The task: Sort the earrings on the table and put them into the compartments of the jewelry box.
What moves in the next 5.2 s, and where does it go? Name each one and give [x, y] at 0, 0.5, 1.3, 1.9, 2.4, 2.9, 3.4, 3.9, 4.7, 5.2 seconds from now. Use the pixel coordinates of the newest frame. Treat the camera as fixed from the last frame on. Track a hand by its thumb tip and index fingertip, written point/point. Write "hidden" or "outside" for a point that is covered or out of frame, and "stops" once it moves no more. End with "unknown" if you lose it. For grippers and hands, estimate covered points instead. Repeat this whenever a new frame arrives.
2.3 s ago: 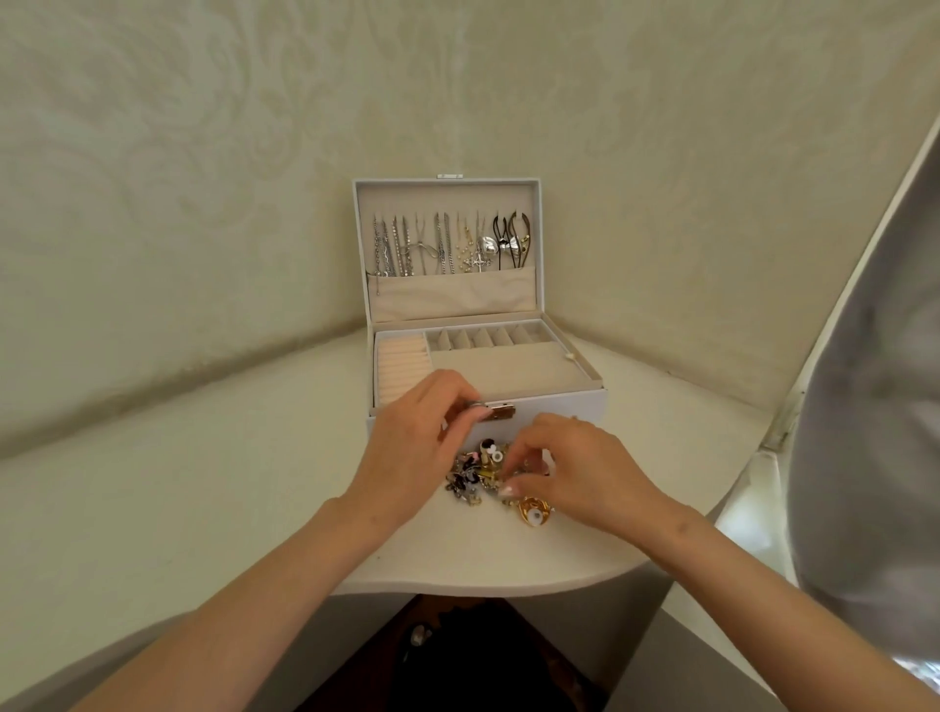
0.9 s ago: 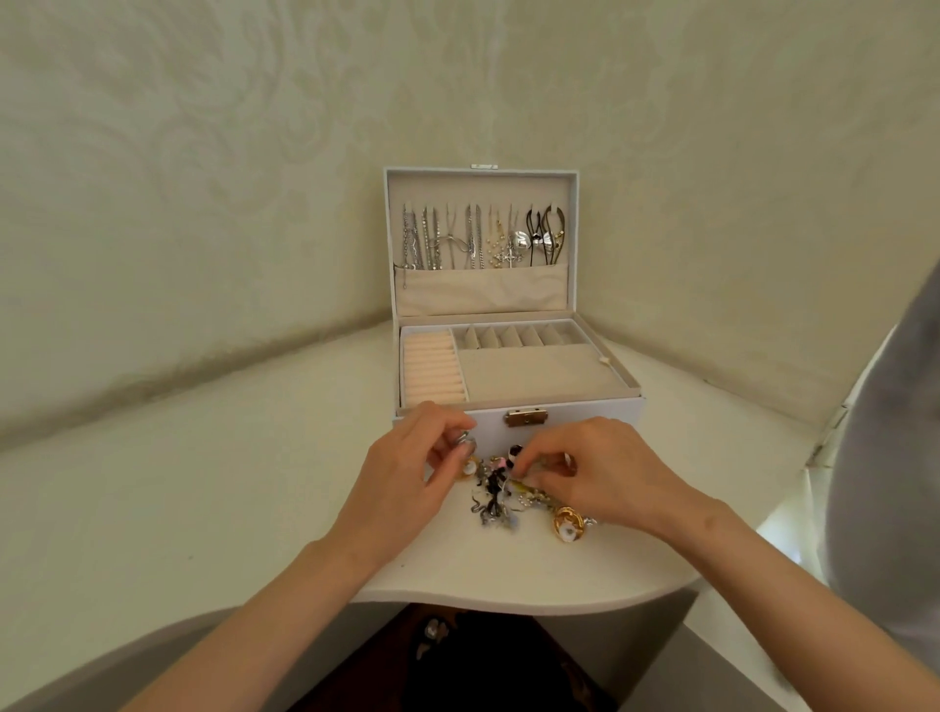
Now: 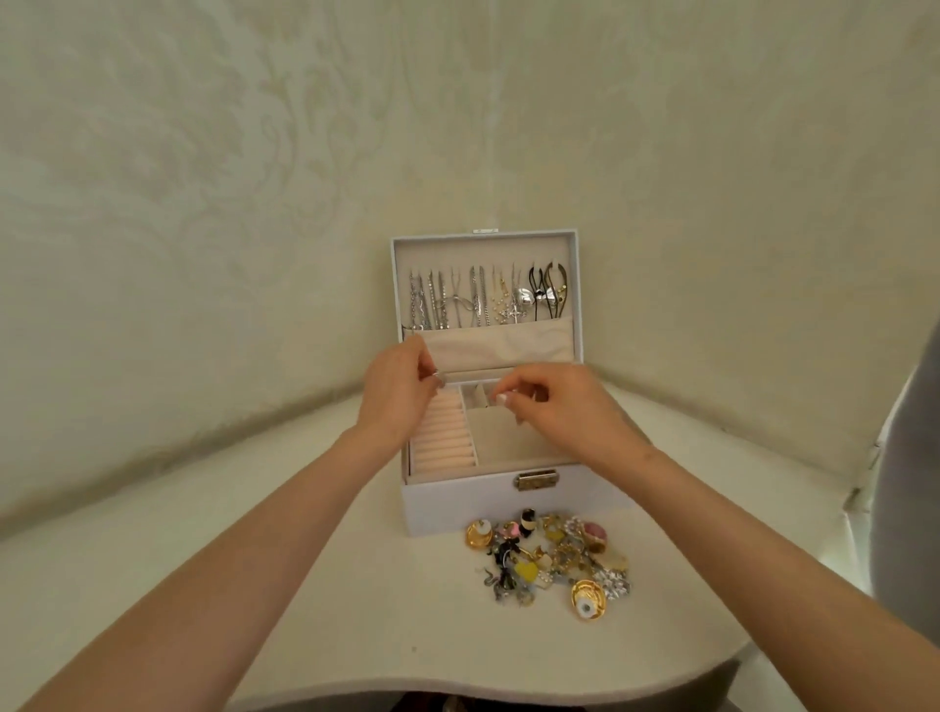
gold oval earring with white center: [479, 534] [479, 534] [479, 534] [465, 537] [455, 543] [455, 557] hidden hidden hidden hidden
left hand: [438, 380]/[431, 372] [434, 379]/[435, 378] [472, 441]/[477, 436] [478, 564]/[474, 547] [489, 566]/[479, 546] [477, 574]/[471, 552] [528, 599]/[511, 595] [544, 605]/[540, 581] [554, 558]/[542, 547] [559, 567]/[544, 560]
right hand: [500, 396]/[487, 398] [495, 404]/[482, 408] [545, 460]/[535, 463] [549, 530]/[540, 528] [521, 552]/[508, 544] [556, 537]/[542, 537] [588, 584]/[580, 561] [601, 548]/[585, 542] [580, 515]/[589, 517] [597, 545]/[580, 543]

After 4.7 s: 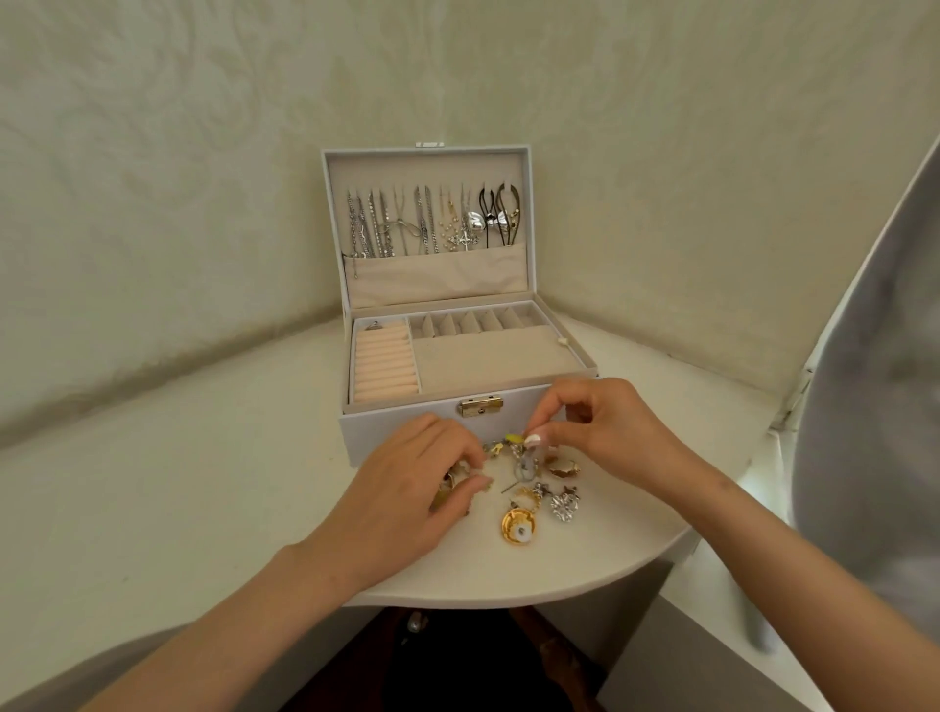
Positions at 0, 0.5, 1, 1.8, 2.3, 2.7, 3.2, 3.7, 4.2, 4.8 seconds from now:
thin metal ring: [524, 468] [524, 468] [514, 448] [442, 393] [385, 321] [380, 331] stops
silver flower ring with blue stones: [564, 504] [564, 504] [564, 504] [565, 499] [510, 415] [453, 334] [380, 329] [390, 342] stops
left hand: [493, 477]/[483, 469] [500, 487]/[486, 482] [527, 461]/[522, 436] [442, 395]/[451, 389] [384, 317]/[382, 311] [380, 329]/[376, 326] [336, 325]/[351, 317] [335, 331]/[354, 328] [392, 394]/[398, 385] [397, 462]/[392, 465]
right hand: [523, 437]/[530, 439] [539, 466]/[522, 464] [522, 450]/[527, 448] [560, 501]/[557, 498] [507, 419]/[491, 411] [453, 352]/[456, 336] [385, 340]/[382, 320] [403, 338]/[397, 337] [444, 364]/[424, 360] [462, 450]/[445, 451]

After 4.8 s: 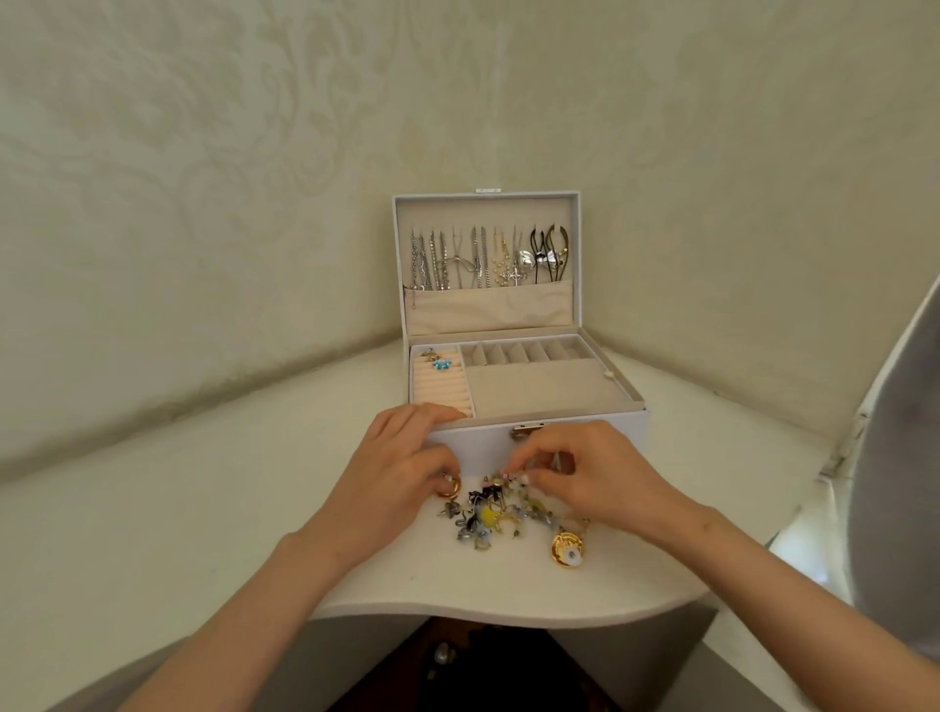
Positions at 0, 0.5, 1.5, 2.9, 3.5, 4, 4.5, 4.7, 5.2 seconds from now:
pink oval earring: [592, 468] [594, 468] [593, 450] [560, 331] [550, 335] [551, 350] stops
pink oval earring with gold back: [612, 498] [612, 498] [612, 498] [584, 333] [567, 333] [563, 350] stops
left hand: [452, 480]/[446, 483] [463, 488]/[443, 491] [604, 471]/[600, 427] [561, 331]/[578, 315] [556, 331]/[568, 321] [548, 332]/[562, 336] [556, 329]/[566, 334] [557, 328]/[567, 329] [550, 331]/[563, 325]
right hand: [514, 472]/[498, 473] [601, 464]/[587, 465] [599, 457]/[605, 437] [582, 339]/[582, 326] [555, 338]/[570, 340] [572, 338]/[571, 343] [564, 344]/[571, 354] [561, 343]/[571, 357] [564, 347]/[571, 343]

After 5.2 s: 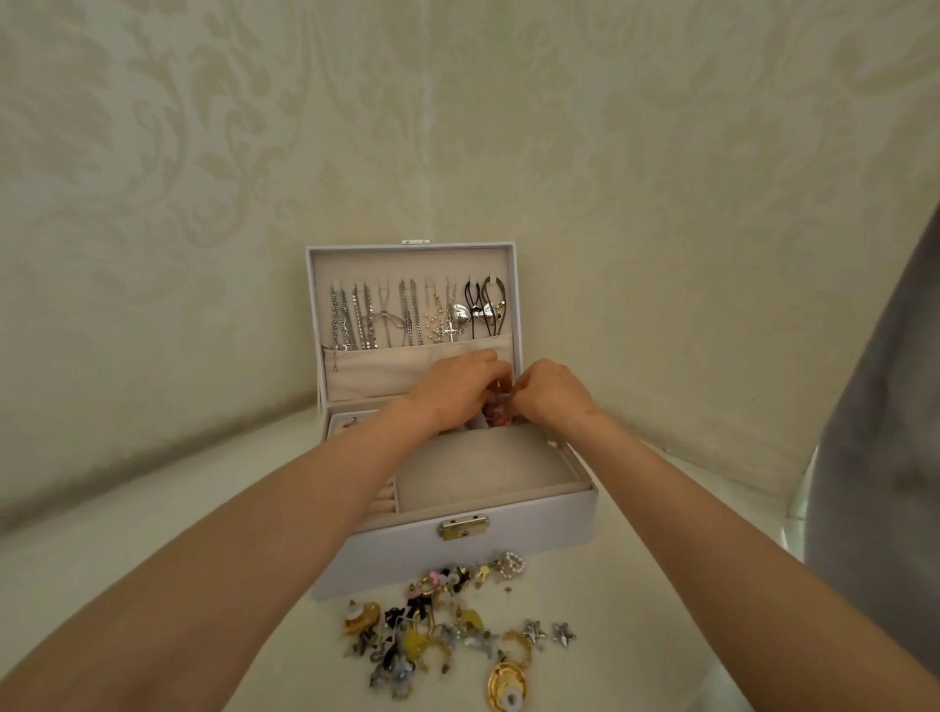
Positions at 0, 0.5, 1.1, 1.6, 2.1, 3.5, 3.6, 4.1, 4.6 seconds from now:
black and white earring: hidden hidden hidden hidden [445, 581] [459, 588] [462, 584] [493, 419] [480, 370]
left hand: [490, 390]/[504, 383] [471, 429]/[463, 416] [346, 567]/[359, 566] [359, 625]/[369, 621] [417, 617]/[421, 609] [456, 602]/[452, 579] [458, 602]/[453, 580] [479, 440]/[481, 436] [476, 369]/[483, 370]
right hand: [506, 407]/[514, 401] [500, 417]/[507, 422] [439, 603]/[419, 591] [453, 581]/[430, 577] [456, 620]/[430, 598] [466, 581]/[454, 568] [467, 580]/[456, 567] [494, 424]/[496, 420] [485, 370]/[481, 356]

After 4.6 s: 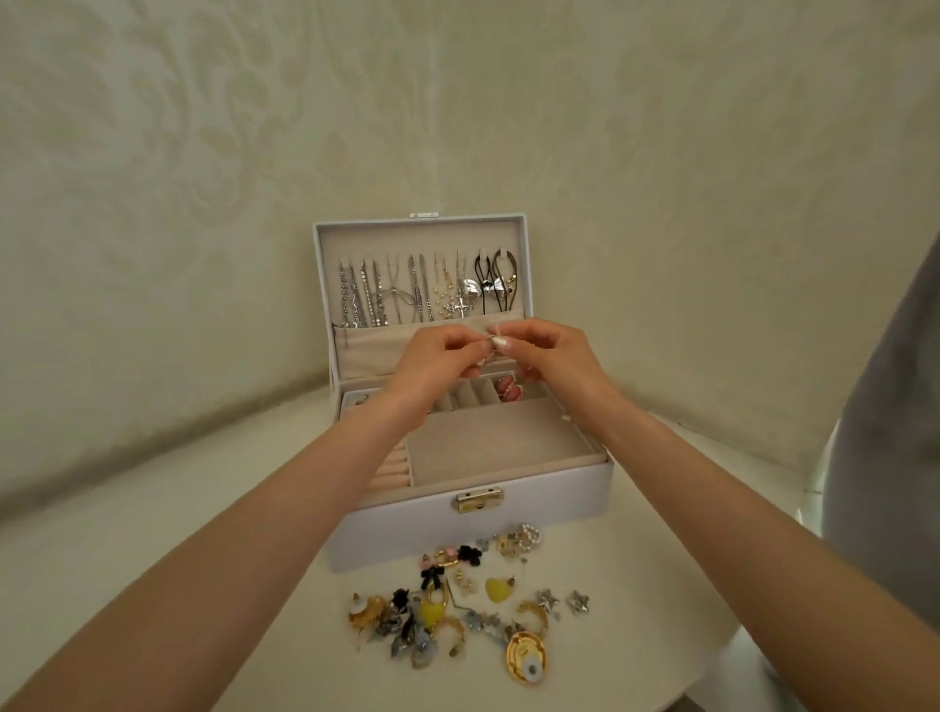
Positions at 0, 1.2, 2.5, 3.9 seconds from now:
black and white earring: [492, 345] [499, 362] [492, 351] [497, 371]
left hand: [488, 344]/[494, 345] [485, 361]/[492, 365] [495, 360]/[492, 343] [493, 372]/[495, 363]
right hand: [497, 345]/[492, 331] [503, 372]/[494, 372] [498, 364]/[500, 346] [505, 382]/[499, 344]

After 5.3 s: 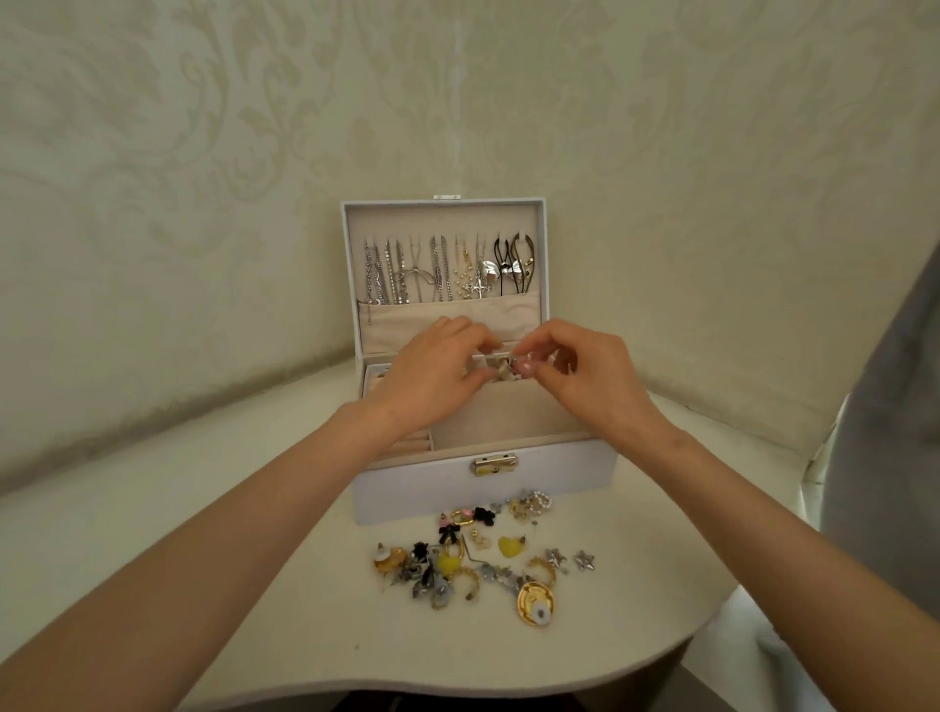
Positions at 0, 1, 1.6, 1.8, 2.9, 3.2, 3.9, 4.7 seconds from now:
pearl-studded openwork earring: [538, 504] [574, 461] [499, 342] [481, 339] [484, 357] [482, 342] [482, 350] [479, 357]
left hand: [498, 365]/[500, 345] [573, 480]/[572, 440] [510, 349]/[500, 336] [487, 349]/[480, 341] [477, 359]/[479, 353] [475, 344]/[478, 340] [487, 336]/[473, 342] [475, 363]/[471, 352]
right hand: [524, 367]/[515, 356] [576, 447]/[576, 448] [509, 345]/[508, 335] [494, 350]/[495, 337] [492, 360]/[486, 355] [482, 357]/[483, 350] [484, 347]/[489, 352] [493, 368]/[498, 352]

